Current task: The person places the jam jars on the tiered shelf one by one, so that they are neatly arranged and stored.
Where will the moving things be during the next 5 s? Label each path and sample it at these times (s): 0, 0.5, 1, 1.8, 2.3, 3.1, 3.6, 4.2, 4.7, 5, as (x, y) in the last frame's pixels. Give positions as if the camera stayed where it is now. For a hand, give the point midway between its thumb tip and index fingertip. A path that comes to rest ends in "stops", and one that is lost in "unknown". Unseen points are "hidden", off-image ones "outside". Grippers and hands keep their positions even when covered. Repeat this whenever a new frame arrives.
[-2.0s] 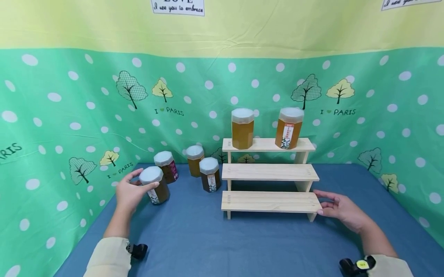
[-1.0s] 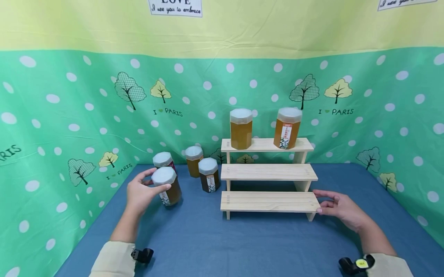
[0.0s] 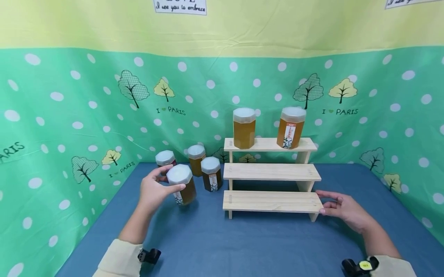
amber jam jar with white label: (182, 185) (190, 183) (202, 183) (224, 182) (238, 178) (265, 169) (271, 164) (279, 162) (285, 160) (288, 159)
left hand: (175, 175) (183, 173) (196, 172) (219, 171) (234, 167) (263, 157) (270, 151) (279, 149) (286, 147) (289, 145)

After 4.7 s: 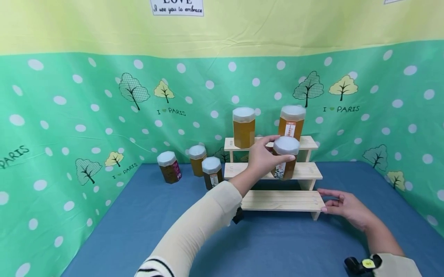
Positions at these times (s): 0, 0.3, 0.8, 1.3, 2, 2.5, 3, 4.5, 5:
left hand: (286, 145) (289, 144) (291, 143) (282, 152) (264, 159) (248, 163) (231, 163) (182, 170) (171, 168)

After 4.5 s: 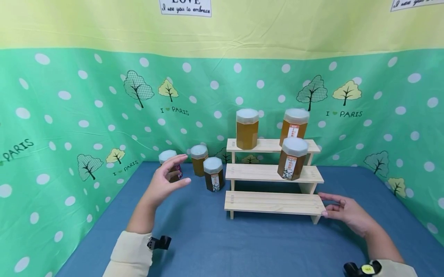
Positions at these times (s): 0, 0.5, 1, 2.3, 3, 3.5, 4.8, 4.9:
dark jam jar with pink label: (170, 165) (170, 165) (170, 165) (170, 165) (171, 166) (172, 169) (177, 177) (177, 177)
left hand: (185, 169) (173, 166) (166, 163) (163, 157) (162, 160) (163, 162) (168, 168) (169, 168)

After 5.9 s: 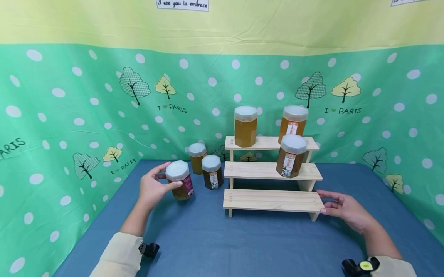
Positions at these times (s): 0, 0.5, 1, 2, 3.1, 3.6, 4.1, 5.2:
dark jam jar with pink label: (180, 181) (184, 180) (190, 175) (207, 168) (233, 161) (242, 158) stops
left hand: (172, 172) (176, 170) (182, 166) (201, 157) (230, 149) (238, 146) (240, 145) (212, 156)

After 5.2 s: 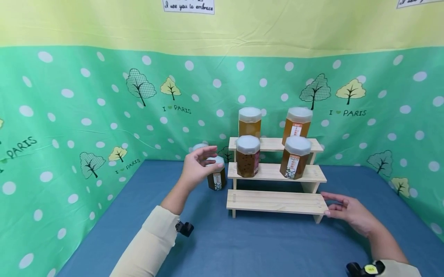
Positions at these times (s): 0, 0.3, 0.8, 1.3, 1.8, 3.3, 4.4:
amber jam jar with white label: (216, 174) (216, 174) (216, 174) (216, 174) (216, 174) (216, 173) (209, 181)
left hand: (216, 156) (206, 157) (194, 158) (190, 162) (192, 164) (210, 165) (203, 172)

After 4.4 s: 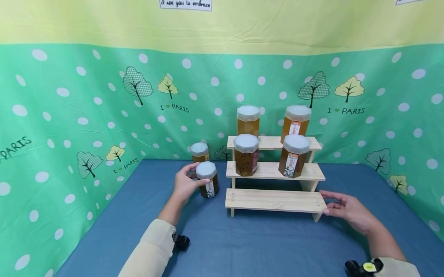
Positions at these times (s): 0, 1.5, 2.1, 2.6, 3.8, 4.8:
amber jam jar with white label: (207, 180) (207, 180) (215, 181) (226, 183) (256, 192) (276, 194)
left hand: (201, 172) (200, 171) (208, 172) (220, 173) (254, 182) (274, 184)

